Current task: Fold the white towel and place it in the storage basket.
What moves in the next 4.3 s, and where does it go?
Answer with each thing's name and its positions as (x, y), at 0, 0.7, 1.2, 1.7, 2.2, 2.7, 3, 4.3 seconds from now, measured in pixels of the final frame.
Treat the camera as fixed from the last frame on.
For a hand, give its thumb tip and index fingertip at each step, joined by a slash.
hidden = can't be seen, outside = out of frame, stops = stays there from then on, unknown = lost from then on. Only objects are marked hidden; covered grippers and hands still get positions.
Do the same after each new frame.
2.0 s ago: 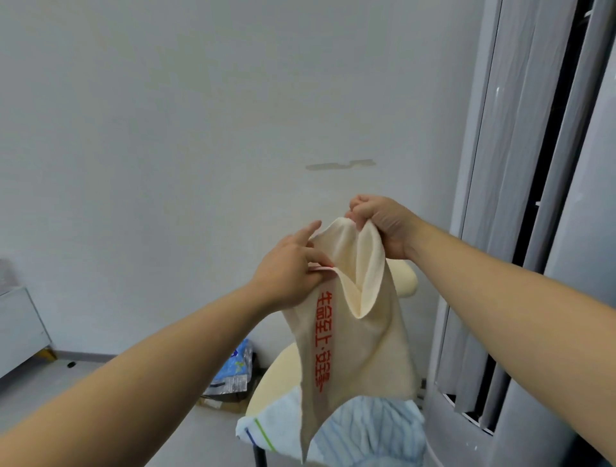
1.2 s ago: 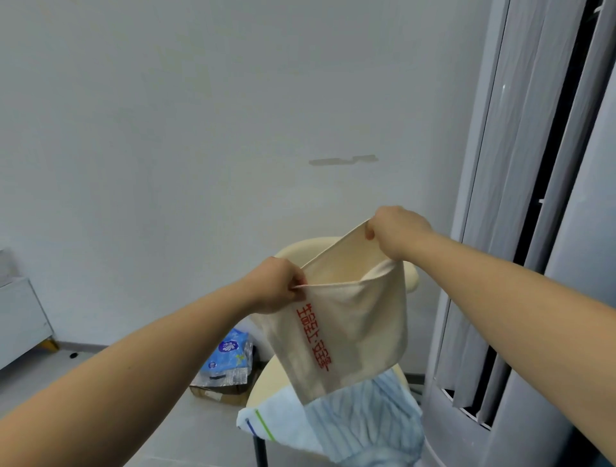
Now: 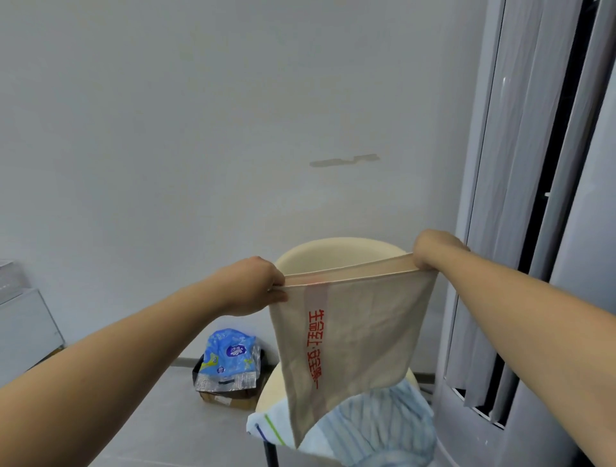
cream-white towel with red lettering: (348, 337) (332, 330) (285, 336) (306, 338) (306, 327) (320, 331) (324, 321) (337, 346)
left hand: (286, 292)/(269, 295) (283, 235)/(271, 226) (302, 244)/(288, 239) (306, 252)/(290, 241) (311, 290)/(305, 267) (264, 301)/(273, 292) (236, 294)/(244, 292) (261, 289)/(261, 296)
right hand: (424, 264)/(427, 264) (434, 296)/(440, 298) (310, 248)/(307, 236) (301, 243)/(299, 244) (341, 213)/(336, 219) (370, 211)/(363, 216) (382, 226)/(370, 228) (416, 273)/(415, 268)

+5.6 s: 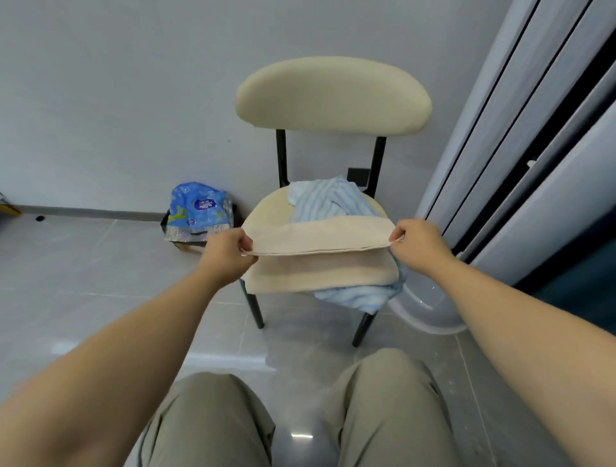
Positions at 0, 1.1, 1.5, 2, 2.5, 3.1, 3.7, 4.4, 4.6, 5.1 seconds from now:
cream-white towel with red lettering: (321, 252) (319, 256) (321, 254) (325, 254) (318, 233) (315, 203) (321, 233) (322, 234) (316, 251) (314, 263)
left hand: (253, 260)/(250, 253) (264, 267)/(255, 275) (265, 251)/(258, 259) (267, 232)/(265, 243) (241, 199)/(240, 215) (197, 162)/(199, 178) (221, 204)/(219, 182) (230, 211)/(226, 193) (244, 235)/(233, 203) (272, 241)/(267, 188)
right hand: (402, 242)/(391, 244) (387, 253)/(393, 264) (380, 237)/(390, 254) (376, 214)/(369, 241) (384, 199)/(373, 213) (429, 161)/(421, 177) (420, 182)/(408, 199) (412, 202)/(406, 218) (397, 210)/(395, 199) (349, 215)/(339, 198)

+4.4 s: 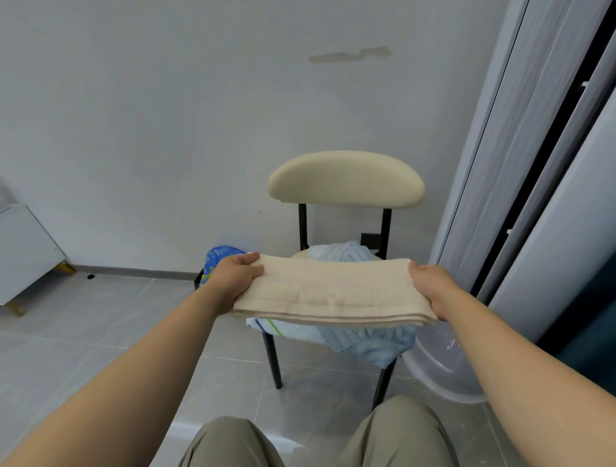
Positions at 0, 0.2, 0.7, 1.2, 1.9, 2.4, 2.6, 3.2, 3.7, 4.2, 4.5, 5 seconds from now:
cream-white towel with red lettering: (335, 289) (330, 302) (328, 311) (328, 321) (322, 330) (320, 332) (315, 331) (315, 304) (314, 312) (309, 307) (299, 291) (278, 304)
left hand: (263, 269)/(260, 255) (273, 288)/(265, 263) (295, 292)/(292, 252) (324, 294)/(325, 240) (314, 292)/(320, 243) (342, 302)/(333, 248) (318, 302)/(331, 246) (283, 281)/(304, 276) (308, 273)/(308, 272) (325, 250)/(310, 261) (299, 228)/(284, 244) (277, 240)/(258, 261)
right hand: (409, 263)/(406, 276) (396, 269)/(395, 260) (355, 272)/(347, 259) (331, 277)/(324, 259) (327, 291)/(322, 271) (323, 287)/(330, 253) (319, 285)/(337, 245) (327, 287)/(341, 273) (319, 274)/(348, 265) (325, 274)/(338, 282) (328, 281)/(349, 298) (324, 300)/(323, 298)

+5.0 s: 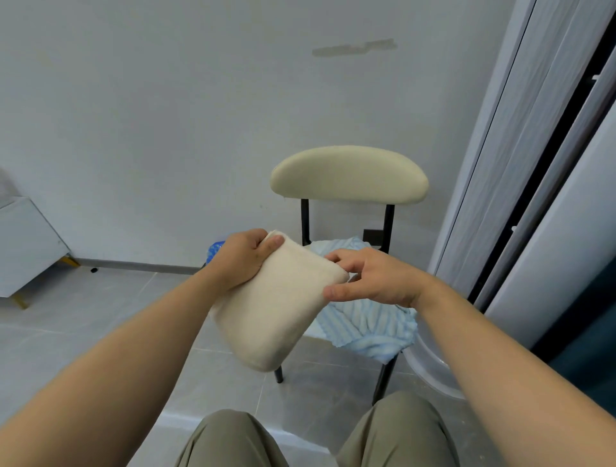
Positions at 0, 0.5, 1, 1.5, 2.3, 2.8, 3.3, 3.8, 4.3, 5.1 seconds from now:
cream-white towel with red lettering: (279, 299) (297, 290) (323, 285) (318, 278) (304, 260) (299, 266) (316, 273) (318, 277) (309, 220) outside
left hand: (279, 235)/(260, 256) (281, 225)/(266, 251) (314, 242)/(302, 252) (302, 223)/(291, 228) (282, 219)/(267, 223) (302, 205)/(288, 212) (298, 235)/(285, 246) (289, 252)/(290, 264) (278, 186)/(285, 196) outside
right hand: (326, 295)/(325, 294) (339, 254)/(342, 277) (363, 250)/(356, 259) (350, 269)/(335, 283) (343, 293)/(330, 287) (333, 310)/(321, 294) (358, 267)/(347, 286) (362, 239)/(343, 260) (341, 177)/(333, 197) outside

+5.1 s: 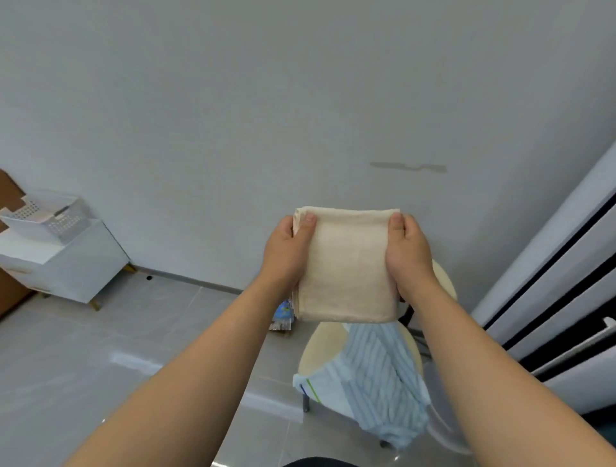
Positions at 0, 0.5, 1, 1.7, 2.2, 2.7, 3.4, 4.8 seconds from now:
cream-white towel with red lettering: (346, 265) (323, 251) (247, 250) (146, 244) (50, 206) (6, 194) (0, 184) (56, 220)
left hand: (309, 212)/(312, 227) (290, 211)/(300, 225) (208, 227)/(205, 242) (111, 229)/(118, 238) (14, 195)/(17, 209) outside outside (39, 224)/(53, 211)
right hand: (398, 213)/(387, 229) (361, 217)/(350, 233) (283, 221)/(287, 241) (174, 221)/(178, 236) (77, 183)/(83, 197) (29, 173)/(41, 187) (12, 178)/(21, 183) (57, 223)/(72, 215)

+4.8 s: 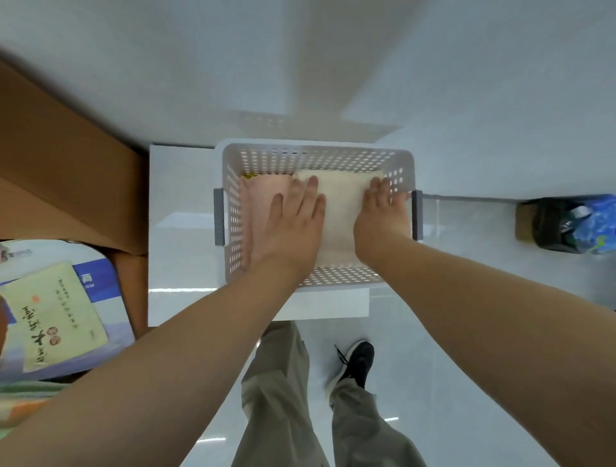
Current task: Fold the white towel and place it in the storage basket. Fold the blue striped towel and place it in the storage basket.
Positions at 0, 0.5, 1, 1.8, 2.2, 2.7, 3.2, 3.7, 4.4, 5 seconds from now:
left hand: (308, 242)/(319, 190) (309, 238)/(320, 192) (368, 282)/(359, 252) outside outside outside outside outside outside outside
right hand: (372, 233)/(372, 188) (366, 235)/(366, 192) (456, 279)/(442, 245) outside outside outside outside outside outside outside

